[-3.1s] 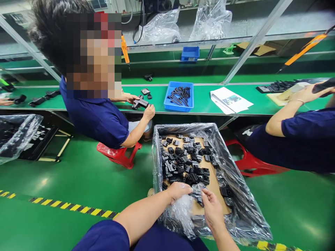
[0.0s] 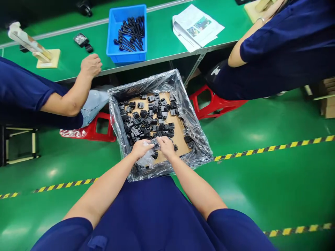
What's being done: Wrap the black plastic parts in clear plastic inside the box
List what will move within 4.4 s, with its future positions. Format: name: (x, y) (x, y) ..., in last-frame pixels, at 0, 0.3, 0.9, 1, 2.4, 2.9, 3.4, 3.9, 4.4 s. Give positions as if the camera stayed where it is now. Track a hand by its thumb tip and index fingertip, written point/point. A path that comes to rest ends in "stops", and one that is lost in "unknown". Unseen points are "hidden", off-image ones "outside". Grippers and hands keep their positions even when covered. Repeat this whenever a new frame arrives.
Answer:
left hand: (153, 145)/(152, 143) (151, 144)/(148, 146) (144, 148)/(143, 146) (145, 147)/(144, 147) (156, 146)/(155, 145) (150, 142)/(148, 147) (145, 144)/(142, 141) (144, 147)/(143, 147) (155, 145)/(152, 137)

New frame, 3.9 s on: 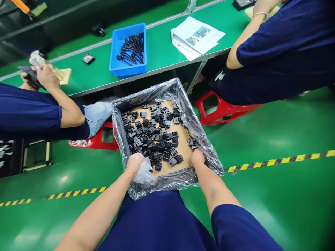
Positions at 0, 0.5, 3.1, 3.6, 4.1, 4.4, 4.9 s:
crumpled bunch of clear plastic wrap: (143, 172) (149, 169) (143, 166) (144, 168) (144, 164) (143, 142) (150, 154)
left hand: (143, 158)/(143, 159) (155, 158)/(152, 148) (143, 156)/(142, 158) (141, 162)/(144, 157) (144, 157)/(144, 149) (156, 147)/(160, 138) (152, 151)/(152, 146)
right hand: (189, 150)/(190, 151) (164, 147)/(163, 149) unknown

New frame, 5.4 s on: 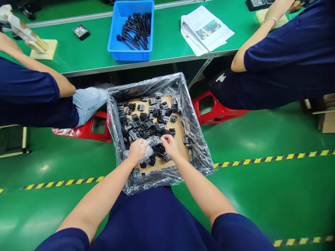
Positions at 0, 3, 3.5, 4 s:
crumpled bunch of clear plastic wrap: (147, 150) (138, 146) (138, 148) hidden
left hand: (148, 142)/(148, 145) (135, 136)/(137, 139) unknown
right hand: (162, 137)/(162, 137) (143, 167)/(150, 152) (159, 156)/(157, 157) (177, 148)/(178, 146)

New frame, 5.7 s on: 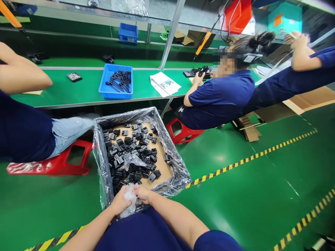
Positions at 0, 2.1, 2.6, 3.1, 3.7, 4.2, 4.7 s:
crumpled bunch of clear plastic wrap: (129, 199) (133, 163) (125, 164) (116, 152) (131, 155) (122, 158) (121, 171)

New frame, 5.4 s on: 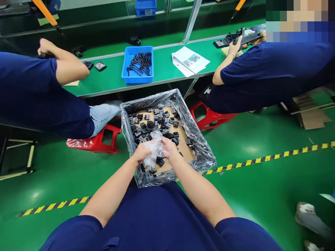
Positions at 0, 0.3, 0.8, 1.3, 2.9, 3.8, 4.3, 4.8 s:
crumpled bunch of clear plastic wrap: (153, 149) (150, 152) (149, 150) (150, 146) (148, 143) (149, 144) (147, 144) (137, 150)
left hand: (154, 152)/(157, 143) (154, 148)/(155, 143) (151, 149)/(151, 148) (148, 137)/(151, 139) (150, 146)/(148, 144) (148, 148)/(144, 147) (145, 149)/(143, 148) (133, 154)/(131, 153)
right hand: (160, 137)/(161, 137) (157, 145)/(157, 141) (151, 148)/(153, 149) (154, 145)/(154, 144) (149, 154)/(148, 145) (151, 149)/(152, 143) (146, 153)/(147, 150) (150, 177)/(147, 173)

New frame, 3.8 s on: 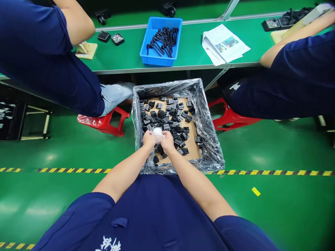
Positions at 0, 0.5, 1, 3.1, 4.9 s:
crumpled bunch of clear plastic wrap: (158, 134) (156, 134) (144, 138) (166, 145) hidden
left hand: (156, 137)/(152, 136) (152, 137)/(150, 136) (139, 141)/(138, 139) (166, 144)/(165, 148) (118, 79)/(116, 77)
right hand: (159, 139)/(161, 134) (153, 142)/(154, 139) (152, 165)/(150, 161) (167, 149)/(168, 145) unknown

